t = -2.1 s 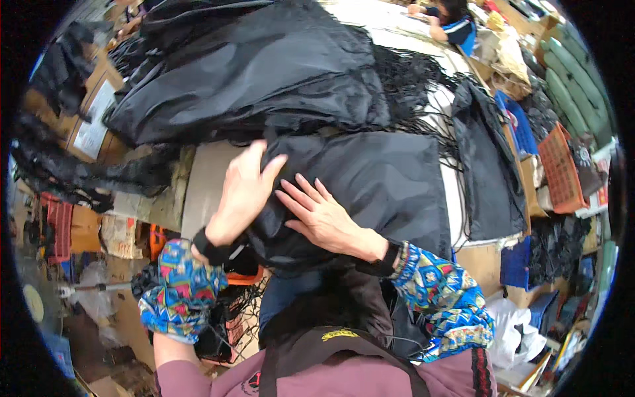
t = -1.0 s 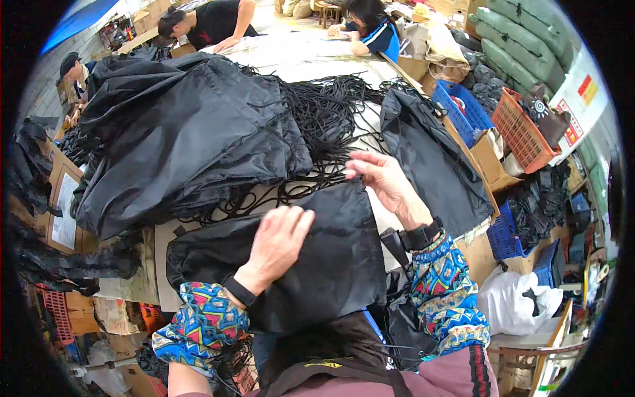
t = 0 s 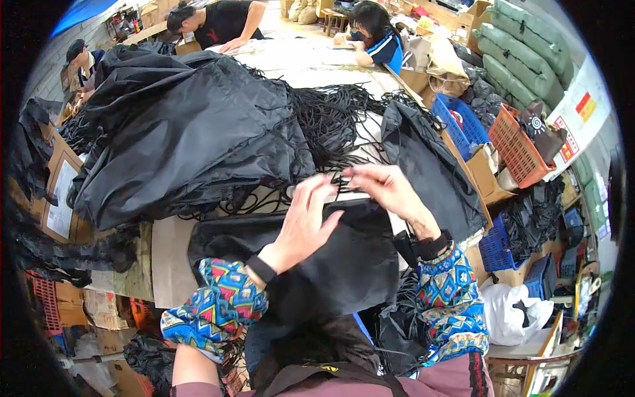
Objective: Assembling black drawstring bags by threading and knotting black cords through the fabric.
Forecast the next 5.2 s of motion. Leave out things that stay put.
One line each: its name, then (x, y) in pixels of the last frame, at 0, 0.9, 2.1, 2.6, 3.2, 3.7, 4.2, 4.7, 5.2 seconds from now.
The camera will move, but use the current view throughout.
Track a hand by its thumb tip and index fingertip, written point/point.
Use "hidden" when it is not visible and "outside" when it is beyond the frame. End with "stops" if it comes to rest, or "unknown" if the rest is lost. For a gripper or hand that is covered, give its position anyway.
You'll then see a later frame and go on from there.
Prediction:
black fabric drawstring bag: (303, 258) (303, 258) (298, 273) (302, 271) (315, 269) (311, 269) (309, 279) (315, 274) (307, 274)
black cord: (344, 179) (291, 231) (326, 236) (333, 238) (334, 249) (337, 245) (346, 248) (342, 248) (285, 230)
left hand: (336, 214)/(333, 182) (289, 235)/(286, 237) (233, 236)/(247, 238) (242, 243)/(252, 256) (251, 253)/(244, 239) (249, 257)/(254, 249) (253, 260)/(258, 250) (251, 260)/(256, 249) (240, 251)/(236, 237)
right hand: (356, 179)/(346, 170) (303, 245)/(295, 233) (249, 249)/(252, 246) (263, 245)/(261, 243) (255, 249)/(253, 248) (260, 252)/(258, 248) (265, 258)/(259, 256) (259, 254)/(257, 254) (309, 211)/(304, 192)

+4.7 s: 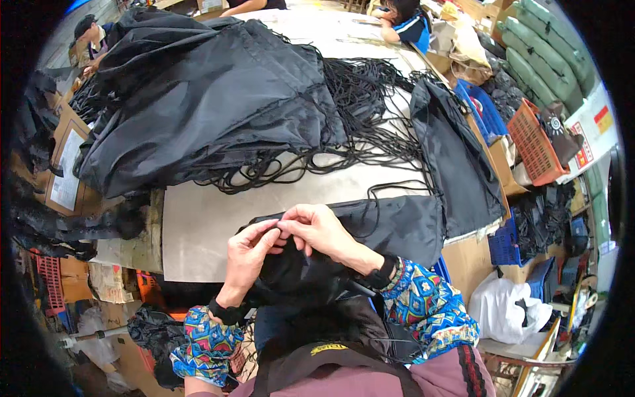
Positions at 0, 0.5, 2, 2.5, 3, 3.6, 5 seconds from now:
black fabric drawstring bag: (342, 248) (336, 248) (323, 252) (341, 252) (343, 252) stops
black cord: (369, 223) (311, 201) (297, 205) (252, 223) (259, 224) (247, 215) (264, 238)
left hand: (274, 231)/(278, 220) (262, 221)/(259, 206) (261, 214)/(269, 200) (244, 229)/(245, 215) (249, 238)/(250, 236) (221, 228)/(226, 223) (259, 240)/(262, 233)
right hand: (282, 225)/(279, 225) (341, 182)/(337, 162) (319, 216)/(319, 208) (259, 228)/(257, 221) (272, 225)/(266, 220) (271, 221)/(263, 211) (272, 237)/(269, 227)

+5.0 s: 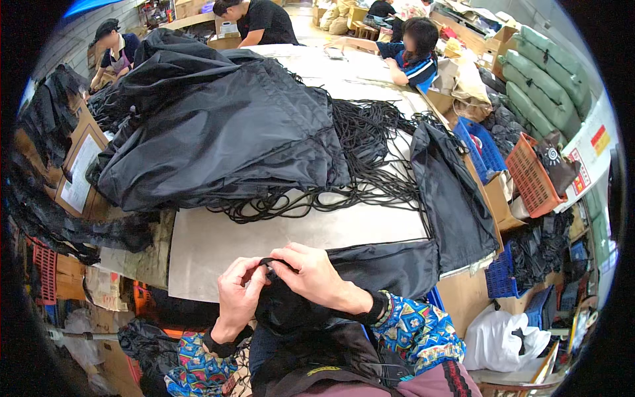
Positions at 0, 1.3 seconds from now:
black fabric drawstring bag: (342, 286) (331, 296)

